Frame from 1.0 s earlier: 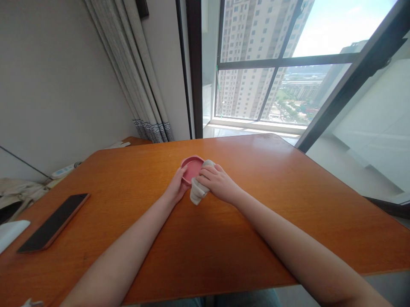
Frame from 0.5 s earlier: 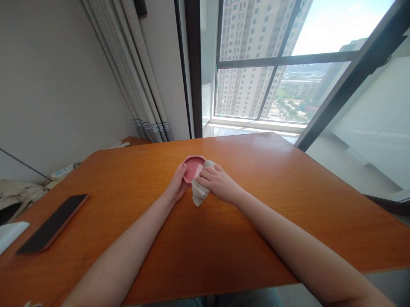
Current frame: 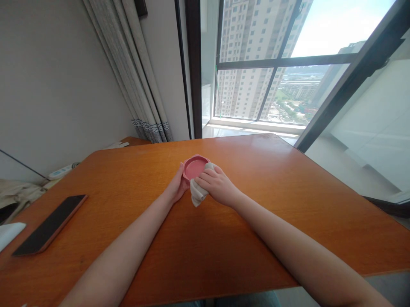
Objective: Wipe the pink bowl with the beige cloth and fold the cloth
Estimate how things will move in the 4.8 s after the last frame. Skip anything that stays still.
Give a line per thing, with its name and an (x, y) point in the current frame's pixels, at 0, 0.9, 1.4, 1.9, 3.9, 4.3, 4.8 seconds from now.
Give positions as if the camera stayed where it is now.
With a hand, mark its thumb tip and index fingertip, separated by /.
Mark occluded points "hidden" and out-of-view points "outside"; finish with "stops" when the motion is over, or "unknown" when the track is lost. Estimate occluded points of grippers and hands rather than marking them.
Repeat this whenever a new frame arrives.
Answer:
beige cloth: (200, 187) (206, 174) (215, 166) (218, 163) (218, 164) (221, 162) (218, 166)
left hand: (186, 165)/(197, 164) (184, 165)/(193, 163) (189, 167)/(194, 163) (194, 169)/(200, 166) (190, 168)/(196, 165) (196, 171)/(196, 163) (189, 168)/(197, 165)
right hand: (199, 186)/(194, 184) (197, 177)/(198, 166) (208, 167)/(204, 160) (213, 164)/(208, 158) (213, 164)/(207, 161) (214, 164)/(212, 153) (210, 168)/(208, 161)

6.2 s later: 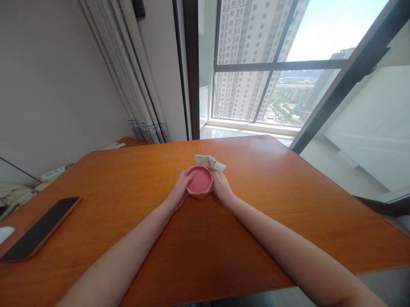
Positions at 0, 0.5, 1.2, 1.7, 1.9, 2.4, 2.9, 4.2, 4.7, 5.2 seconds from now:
pink bowl: (199, 182) (195, 174) (191, 174) (186, 174) (195, 176) (192, 175) (191, 176) (195, 178) (193, 171) (223, 166)
beige cloth: (211, 164) (215, 165) (208, 178) (205, 176) (212, 170) (210, 171) (210, 172) (212, 169) (190, 198) (190, 198)
left hand: (193, 174)/(193, 170) (190, 172)/(190, 166) (180, 169)/(183, 165) (177, 169)/(180, 165) (184, 171)/(184, 169) (186, 172)/(186, 170) (183, 171)/(182, 168) (186, 171)/(187, 168) (183, 168)/(182, 163) (206, 185)/(208, 177)
right hand: (211, 168)/(204, 167) (207, 170)/(205, 162) (203, 171)/(203, 171) (202, 171)/(200, 170) (207, 168)/(204, 167) (206, 169)/(204, 166) (205, 171)/(204, 167) (209, 168)/(206, 167) (206, 170)/(207, 172) unknown

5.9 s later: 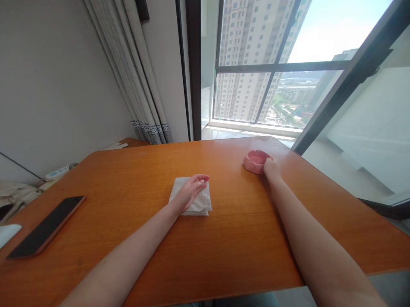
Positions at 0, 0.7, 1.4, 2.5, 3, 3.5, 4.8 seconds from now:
beige cloth: (191, 196) (188, 193) (204, 190) (204, 179) (203, 179) (205, 176) (192, 181)
left hand: (204, 181)/(207, 178) (208, 199)/(202, 201) (195, 178)/(199, 179) (180, 177)/(183, 170) (184, 177)/(182, 169) (187, 177)/(183, 165) (197, 178)/(203, 173)
right hand: (267, 159)/(262, 157) (217, 170)/(209, 163) (211, 172)/(209, 173) (209, 182)/(211, 171) (208, 179)/(214, 169) (212, 175)/(220, 166) (205, 184)/(203, 179)

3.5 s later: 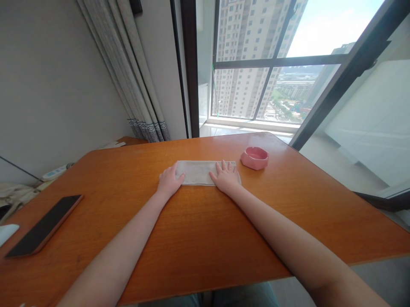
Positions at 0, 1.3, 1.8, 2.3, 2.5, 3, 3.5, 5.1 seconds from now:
beige cloth: (202, 173) (189, 178) (191, 175) (196, 178) (223, 188) (274, 189) (282, 190) (282, 190)
left hand: (185, 174)/(180, 163) (194, 175)/(201, 170) (206, 187)/(212, 176) (188, 172)/(190, 168) (192, 178)/(191, 170) (192, 179)/(191, 170) (197, 185)/(204, 179) (197, 186)/(204, 180)
right hand: (210, 172)/(217, 163) (203, 181)/(200, 176) (209, 175)/(204, 165) (196, 192)/(201, 186) (229, 192)/(231, 193) (274, 179)/(271, 182) (198, 182)/(193, 177) (245, 160)/(250, 159)

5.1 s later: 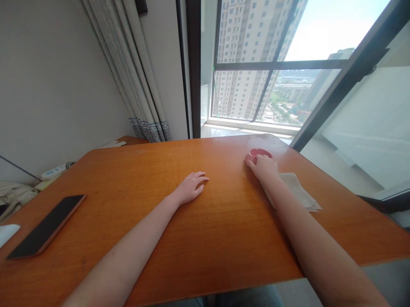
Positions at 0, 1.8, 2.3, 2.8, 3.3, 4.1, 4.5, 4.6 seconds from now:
pink bowl: (259, 158) (131, 169) stops
beige cloth: (293, 192) (264, 193) (224, 202) (159, 208) (108, 218) stops
left hand: (202, 187)/(209, 181) (141, 173)/(139, 174) (192, 180)/(193, 170) (165, 207)/(162, 213) (144, 202)/(140, 188) (205, 178)/(205, 179) stops
right hand: (249, 161)/(254, 160) (244, 176)/(246, 177) (232, 165)/(228, 160) (234, 167)/(229, 166) (231, 167)/(226, 167) (216, 170)/(213, 168) (207, 177)/(204, 175) (207, 177)/(205, 175)

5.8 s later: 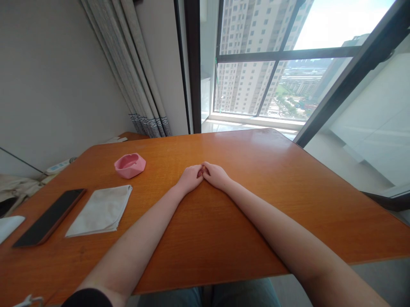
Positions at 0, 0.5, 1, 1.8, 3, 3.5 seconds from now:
pink bowl: (130, 165) (130, 165) (131, 163) (201, 170) stops
beige cloth: (102, 211) (102, 211) (102, 211) (102, 211) (178, 167) (215, 150)
left hand: (203, 174)/(202, 177) (169, 157)/(170, 154) (144, 167)/(143, 168) (201, 180)/(203, 173) (165, 164)/(170, 159) (189, 161)/(184, 159)
right hand: (204, 172)/(201, 171) (202, 170)/(200, 161) (202, 170)/(200, 163) (209, 161)/(206, 161) (220, 150)/(212, 153) (222, 147)/(219, 144)

